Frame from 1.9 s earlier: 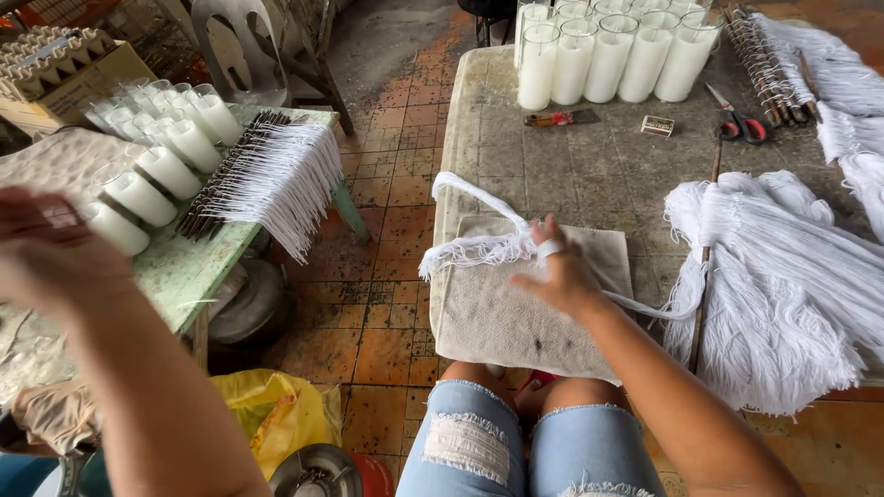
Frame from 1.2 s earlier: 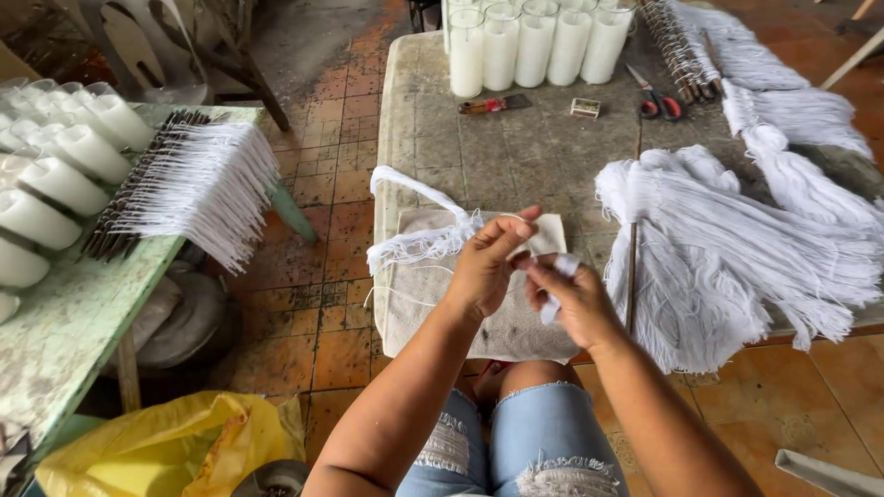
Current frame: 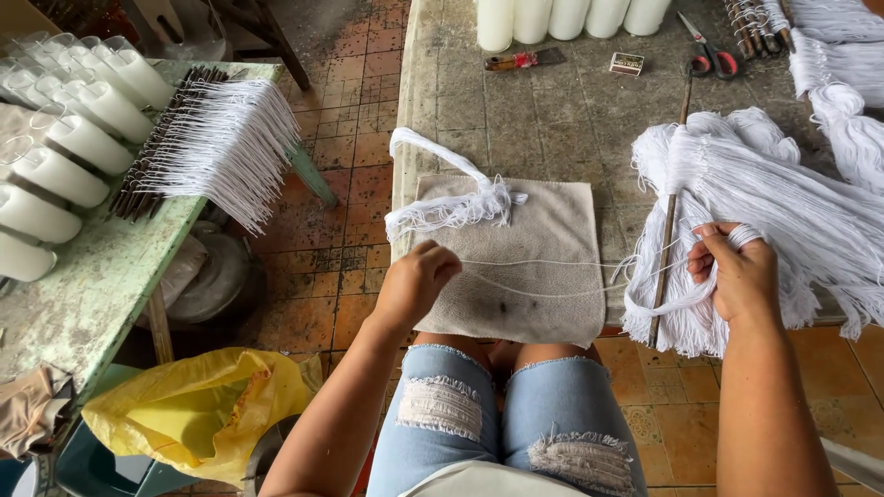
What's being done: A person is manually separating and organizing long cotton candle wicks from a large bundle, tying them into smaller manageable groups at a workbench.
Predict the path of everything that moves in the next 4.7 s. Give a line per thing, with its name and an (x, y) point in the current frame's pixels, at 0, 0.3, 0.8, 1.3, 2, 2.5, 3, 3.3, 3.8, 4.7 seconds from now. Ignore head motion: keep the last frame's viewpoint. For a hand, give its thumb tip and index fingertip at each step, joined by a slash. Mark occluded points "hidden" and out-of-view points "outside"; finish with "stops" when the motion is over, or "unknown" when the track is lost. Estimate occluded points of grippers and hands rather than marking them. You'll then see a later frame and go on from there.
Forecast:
bunch of knotted white wick loops: (687, 298) (693, 295) (743, 271) (575, 285) (552, 290) (586, 276) (566, 296) (569, 287) (661, 273) (587, 236)
single white wick strand: (552, 294) (557, 290) (607, 229) (516, 281) (527, 261) (541, 277) (544, 274) (535, 280) (568, 263) hidden
left hand: (459, 269)/(455, 270) (463, 258)/(456, 258) (423, 246)/(418, 242) (536, 293)/(541, 273) (528, 276)/(525, 269) (535, 283)/(532, 277) (535, 278)/(530, 272) (536, 275)/(537, 272) (482, 266)/(486, 263) (450, 207)/(447, 206)
right hand: (703, 228)/(697, 232) (700, 230)/(696, 235) (772, 216)/(774, 222) (536, 282)/(533, 273) (530, 274)/(528, 271) (545, 270)/(543, 272) (581, 264)/(570, 280) (548, 315)/(540, 288) (768, 199)/(788, 171) (468, 253)/(480, 190)

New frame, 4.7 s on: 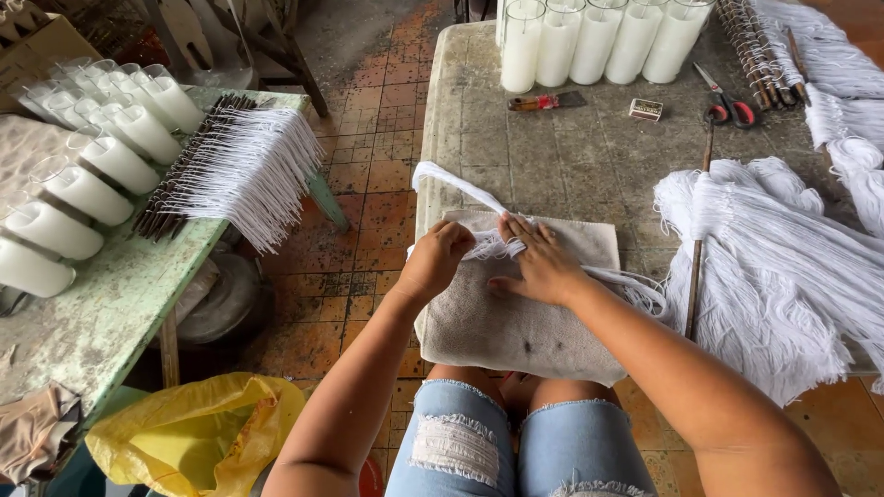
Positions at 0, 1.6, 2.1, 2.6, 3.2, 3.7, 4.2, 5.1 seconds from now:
bunch of knotted white wick loops: (608, 276) (617, 284) (715, 281) (649, 344) (698, 354) (699, 354) (764, 341) (617, 332)
single white wick strand: hidden hidden (406, 272) (582, 274) (568, 344) (572, 344) (600, 271) (556, 325)
left hand: (472, 243)/(469, 241) outside (533, 268)/(540, 264) (529, 272)/(531, 262) (475, 305)/(474, 299) (494, 281)/(490, 282) (448, 267)/(444, 259) (548, 335)/(543, 332)
right hand: (488, 288)/(501, 227) (518, 249)/(533, 199) (688, 281)/(678, 237) (659, 288)/(649, 288) (743, 286)/(735, 289) (736, 291)/(727, 291) (819, 284)/(826, 285) (566, 321)/(556, 319)

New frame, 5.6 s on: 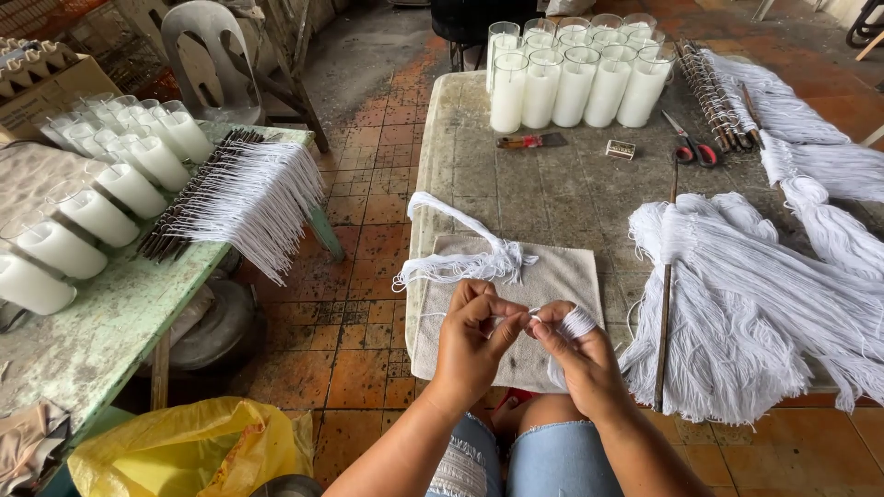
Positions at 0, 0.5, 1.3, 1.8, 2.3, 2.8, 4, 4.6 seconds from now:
bunch of knotted white wick loops: (573, 327) (588, 329) (584, 324) (714, 241) (603, 304) (597, 304) (652, 353) (646, 358)
single white wick strand: (532, 313) (540, 323) (559, 365) (610, 301) hidden hidden hidden hidden
single white wick strand: hidden hidden hidden hidden (446, 266) (189, 322) (534, 349) (529, 349)
left hand: (524, 317)/(523, 312) (532, 324)/(529, 327) (556, 352)/(558, 353) (494, 288)/(489, 289) (416, 254)/(417, 257) (33, 305)/(16, 318) (436, 313)/(433, 311) (412, 359)/(413, 353)
right hand: (540, 329)/(535, 328) (546, 329)/(543, 322) (553, 326)/(564, 255) (695, 219)/(669, 224) (473, 314)/(495, 251) (477, 311)/(500, 241) (669, 288)/(665, 293) (665, 288)/(664, 295)

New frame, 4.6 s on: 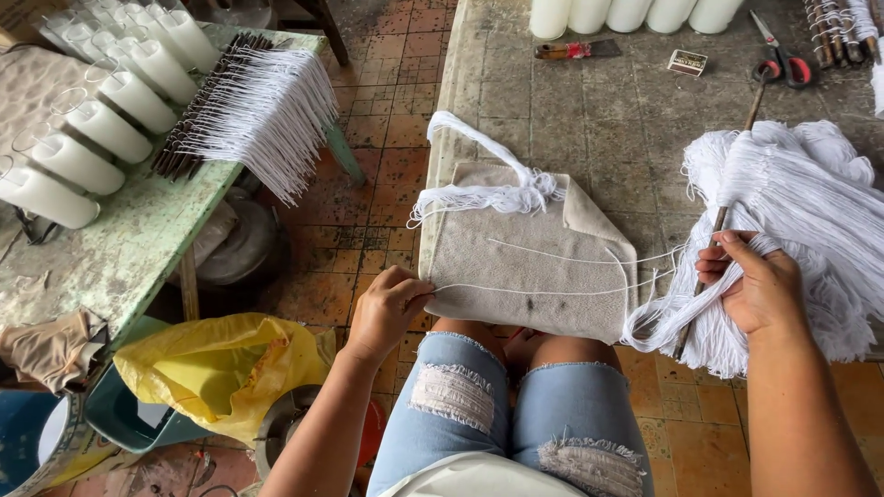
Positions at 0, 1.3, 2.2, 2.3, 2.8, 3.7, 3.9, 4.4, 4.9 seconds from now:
bunch of knotted white wick loops: (684, 309) (764, 300) (593, 282) (562, 311) (595, 275) (582, 295) (571, 309) (742, 291) (648, 267)
single white wick strand: (552, 291) (608, 213) (550, 267) (551, 277) (545, 265) (570, 271) (553, 281) (632, 257) hidden
left hand: (427, 295)/(428, 288) (435, 211)/(431, 204) (551, 273)/(546, 272) (555, 285)/(553, 282) (539, 262)/(538, 254) (551, 274)/(549, 269) (552, 272)/(552, 268) (491, 256)/(495, 253) (492, 206)/(489, 199)
right hand: (721, 234)/(718, 241) (843, 229)/(847, 220) (561, 263)/(555, 263) (553, 270)/(535, 268) (554, 275)/(551, 273) (606, 261)/(593, 281) (572, 299)/(567, 313) outside (508, 241)/(531, 177)

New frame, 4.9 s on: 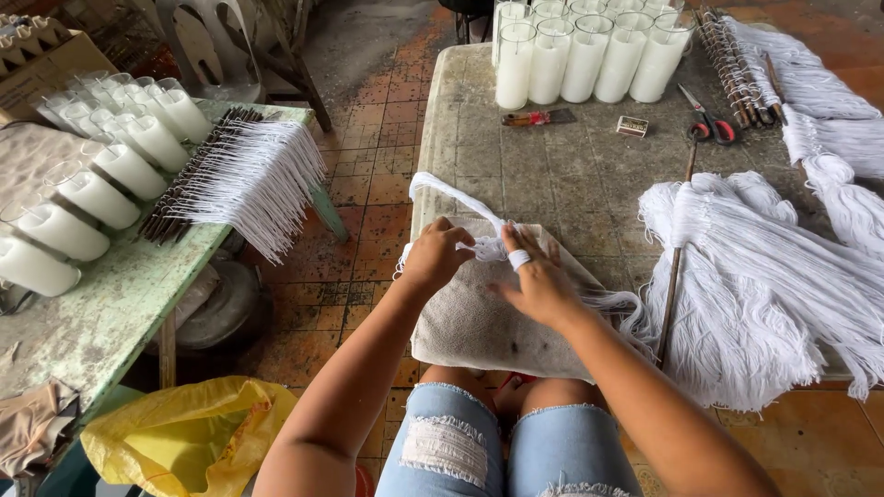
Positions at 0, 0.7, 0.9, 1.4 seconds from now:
bunch of knotted white wick loops: (615, 300) (611, 303) (615, 304) (552, 335)
single white wick strand: (467, 247) (179, 247) (26, 271) (509, 267)
left hand: (471, 252)/(468, 246) (26, 231)/(18, 246) (98, 218)/(93, 217) (533, 277)/(534, 278)
right hand: (488, 282)/(505, 224) (483, 287)/(507, 238) (522, 255)/(533, 229) (536, 295)/(529, 287)

